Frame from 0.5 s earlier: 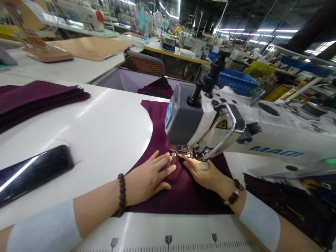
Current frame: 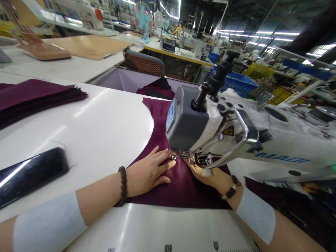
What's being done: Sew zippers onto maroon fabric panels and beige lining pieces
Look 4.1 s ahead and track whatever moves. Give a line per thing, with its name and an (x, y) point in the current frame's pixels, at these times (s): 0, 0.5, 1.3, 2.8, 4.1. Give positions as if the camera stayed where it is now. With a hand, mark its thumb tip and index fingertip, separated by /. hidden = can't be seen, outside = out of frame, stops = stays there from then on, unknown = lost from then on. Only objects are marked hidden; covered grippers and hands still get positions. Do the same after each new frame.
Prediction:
maroon fabric panel with zipper: (177, 176) (177, 176) (180, 198) (177, 196) (173, 196)
left hand: (172, 180)/(177, 164) (171, 179)/(176, 164) (176, 187)/(173, 165) (178, 185)/(174, 161) (178, 183)/(174, 157)
right hand: (188, 162)/(182, 167) (185, 160)/(182, 164) (181, 194)/(177, 175) (181, 170)/(176, 159) (182, 170)/(178, 160)

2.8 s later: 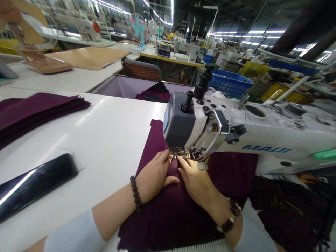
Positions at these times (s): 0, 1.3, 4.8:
left hand: (179, 182)/(174, 160) (178, 180)/(174, 156) outside/(246, 207)

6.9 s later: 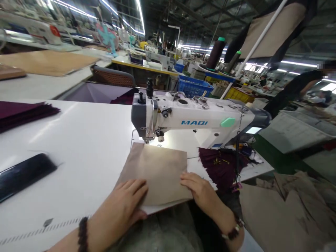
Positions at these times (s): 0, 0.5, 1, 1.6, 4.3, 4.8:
beige lining piece: (155, 174) (156, 165) (156, 166) (166, 179) hidden hidden
left hand: (146, 205)/(151, 190) (131, 187)/(134, 192) (123, 187)/(126, 190) (144, 162)/(148, 159) unknown
right hand: (188, 184)/(178, 184) (164, 185)/(163, 191) (162, 182)/(167, 183) (151, 181)/(143, 166) (226, 164)/(221, 158) (231, 153)/(226, 151)

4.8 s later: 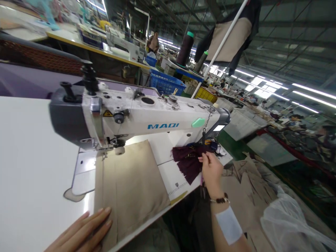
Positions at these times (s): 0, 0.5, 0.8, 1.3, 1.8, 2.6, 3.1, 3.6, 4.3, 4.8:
beige lining piece: hidden (131, 187) (131, 187) (133, 197) (134, 204) (138, 193) (138, 185) (135, 168) (141, 180) (142, 185)
maroon zipper with gold pull: hidden (104, 196) (105, 201) (105, 212) (103, 217) (110, 207) (112, 203) (109, 189) (114, 201) (113, 206)
right hand: (204, 154)/(199, 152) (116, 217)/(99, 229) (110, 199)/(92, 210) (112, 190)/(103, 178) (111, 189)/(104, 175) (116, 188)/(104, 174) (117, 183)/(105, 170) (114, 186)/(101, 173) (117, 183)/(106, 172) (116, 183)/(105, 170)

